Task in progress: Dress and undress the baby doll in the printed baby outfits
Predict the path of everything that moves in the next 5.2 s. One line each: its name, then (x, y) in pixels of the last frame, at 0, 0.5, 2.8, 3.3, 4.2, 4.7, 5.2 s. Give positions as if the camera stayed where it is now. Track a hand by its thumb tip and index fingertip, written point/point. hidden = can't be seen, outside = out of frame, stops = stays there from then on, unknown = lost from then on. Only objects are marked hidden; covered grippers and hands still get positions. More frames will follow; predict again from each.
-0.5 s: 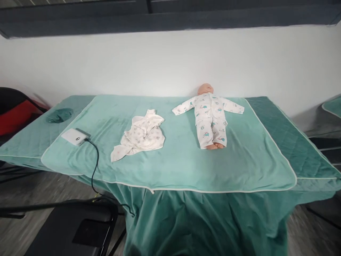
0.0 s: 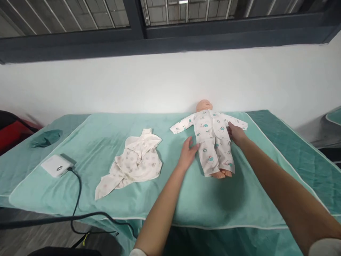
baby doll: (212, 135) (200, 153) (190, 160) (190, 160) (191, 167) (191, 152) (191, 149)
white baby shirt with teal print: (211, 126) (198, 141) (189, 151) (189, 151) (190, 155) (191, 144) (192, 145)
white baby pants with teal print: (217, 156) (202, 184) (194, 204) (194, 204) (193, 207) (193, 177) (190, 164)
left hand: (200, 144)/(193, 137) (190, 164)/(182, 147) unknown
right hand: (227, 119)/(226, 126) (214, 140)/(212, 136) unknown

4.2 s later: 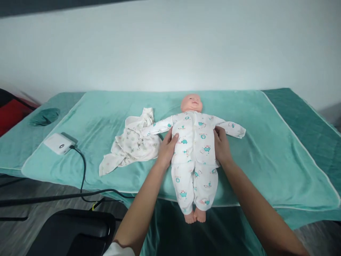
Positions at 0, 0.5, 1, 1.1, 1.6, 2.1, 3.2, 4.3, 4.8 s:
baby doll: (193, 149) (195, 134) (196, 131) stops
white baby shirt with teal print: (193, 138) (195, 126) (196, 128) (195, 128) (196, 126) (197, 126) (197, 124) (200, 120) (181, 125)
white baby pants with teal print: (195, 186) (196, 161) (198, 148) stops
left hand: (177, 134)/(176, 127) (180, 112)/(180, 110) (189, 105)/(194, 103) (190, 106)/(195, 105) (196, 110)/(199, 104) (196, 114)/(198, 107) (198, 117)/(193, 119) (168, 105)/(168, 108) (172, 113)/(165, 106)
right hand: (213, 128)/(213, 128) (216, 105)/(215, 109) (192, 112)/(200, 112) (194, 110)/(201, 113) (201, 105)/(202, 111) (200, 107)/(200, 109) (199, 112)/(198, 112) (214, 102)/(211, 103) (179, 106)/(178, 102)

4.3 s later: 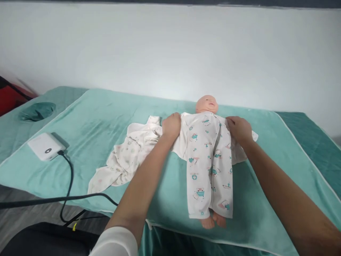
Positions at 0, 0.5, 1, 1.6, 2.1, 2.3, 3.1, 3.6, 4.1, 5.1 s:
baby doll: (209, 149) (209, 149) (210, 153) (213, 152) (218, 154) (214, 154) (215, 152) (204, 154) (204, 153) (202, 156)
white baby shirt with teal print: (208, 134) (186, 138) (184, 134) (185, 137) (186, 141) (184, 141) (237, 142) (231, 141) (232, 141) (238, 140)
left hand: (179, 117)/(177, 119) (183, 126)/(176, 116) (169, 129)/(175, 117) (175, 127)/(175, 119) (171, 127)/(167, 115) (177, 129)/(175, 118) (234, 126)/(232, 129) (224, 128)/(225, 124) (224, 126)/(226, 123) (228, 128)/(228, 124)
right hand: (229, 120)/(225, 120) (192, 120)/(190, 115) (196, 126)/(193, 119) (188, 122)/(185, 118) (193, 119)/(190, 115) (189, 121)/(185, 116) (239, 127)/(238, 121) (239, 129)/(236, 122) stops

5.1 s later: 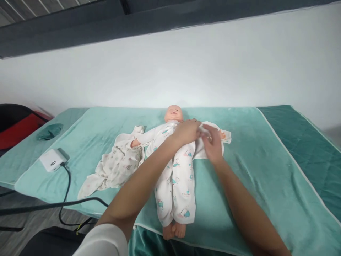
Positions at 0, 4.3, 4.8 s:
left hand: (196, 132)/(199, 128) outside unknown
right hand: (206, 133)/(205, 126) outside unknown

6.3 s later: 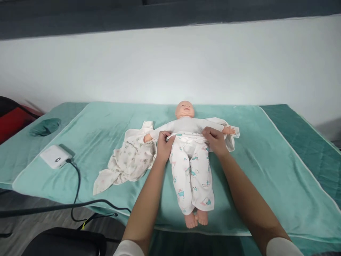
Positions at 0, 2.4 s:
right hand: (202, 131)/(209, 139) (199, 134)/(197, 119)

